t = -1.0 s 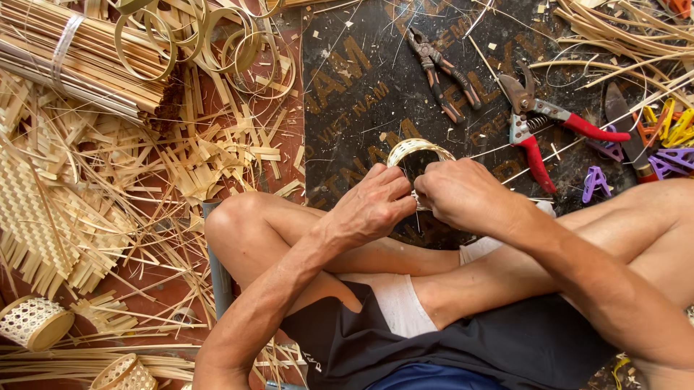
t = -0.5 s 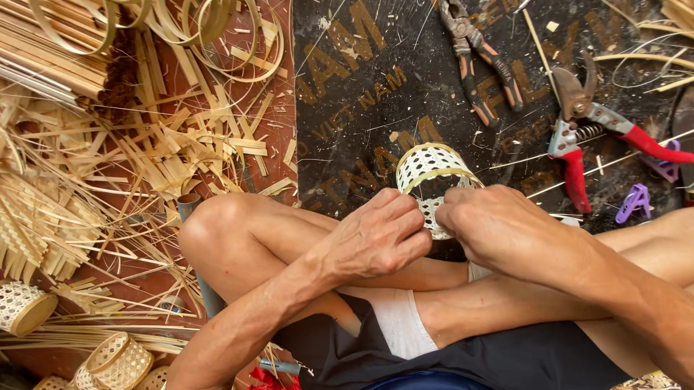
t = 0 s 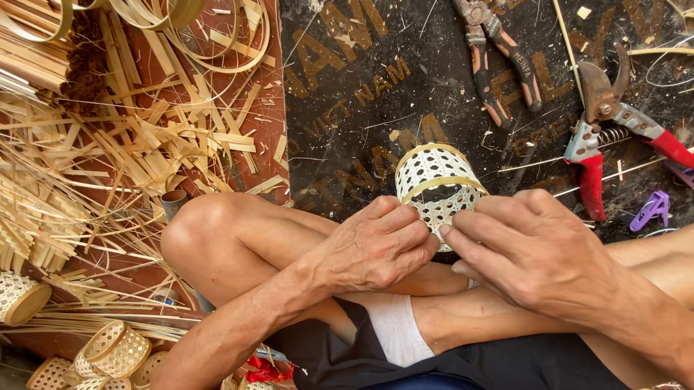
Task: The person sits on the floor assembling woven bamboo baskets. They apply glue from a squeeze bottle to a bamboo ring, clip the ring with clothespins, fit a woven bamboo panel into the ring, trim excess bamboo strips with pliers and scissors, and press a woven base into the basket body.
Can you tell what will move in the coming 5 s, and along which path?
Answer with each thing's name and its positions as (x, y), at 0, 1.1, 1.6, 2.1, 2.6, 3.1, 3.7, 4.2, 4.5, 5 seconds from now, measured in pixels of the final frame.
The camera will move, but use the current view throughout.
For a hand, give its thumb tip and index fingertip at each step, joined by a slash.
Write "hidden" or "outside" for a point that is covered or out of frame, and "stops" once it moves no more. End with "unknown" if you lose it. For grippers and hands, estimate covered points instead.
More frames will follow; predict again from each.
small open-weave bamboo basket body: (438, 193) (437, 195) (446, 198) (426, 205) (422, 200) (423, 218) (416, 196) (420, 174) (424, 182) (424, 189)
round woven bamboo base disc: hidden hidden hidden hidden outside outside outside (503, 172) (429, 221) (426, 224)
left hand: (418, 260)/(430, 241) (419, 256)/(424, 242) (402, 248)/(415, 234) (415, 232)/(393, 208) (385, 188)/(387, 171) (386, 204)/(382, 182) (378, 196)/(372, 170) (377, 179)/(380, 147) (381, 175)/(385, 142) (382, 181)/(389, 150)
right hand: (468, 258)/(452, 227) (470, 248)/(460, 232) (465, 245)/(452, 231) (447, 183)/(457, 178) (421, 169)/(444, 175) (434, 195)/(448, 181) outside (572, 140)/(569, 123) (472, 185)/(470, 170) (468, 197)/(469, 180)

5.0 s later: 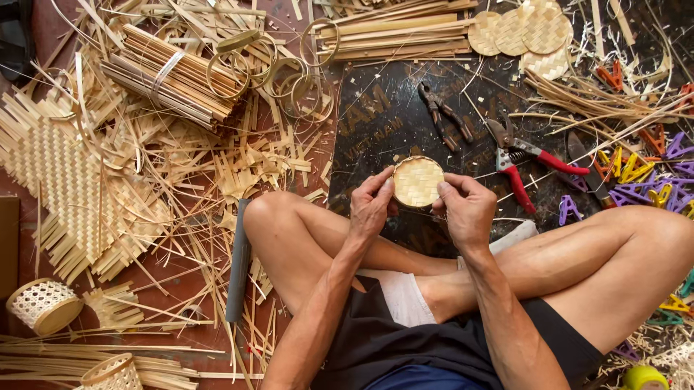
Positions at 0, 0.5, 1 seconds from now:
left hand: (391, 181)/(394, 168) (393, 184)/(394, 168) (407, 197)/(390, 167)
right hand: (441, 182)/(441, 176) (438, 180)/(445, 172) (424, 191)/(439, 175)

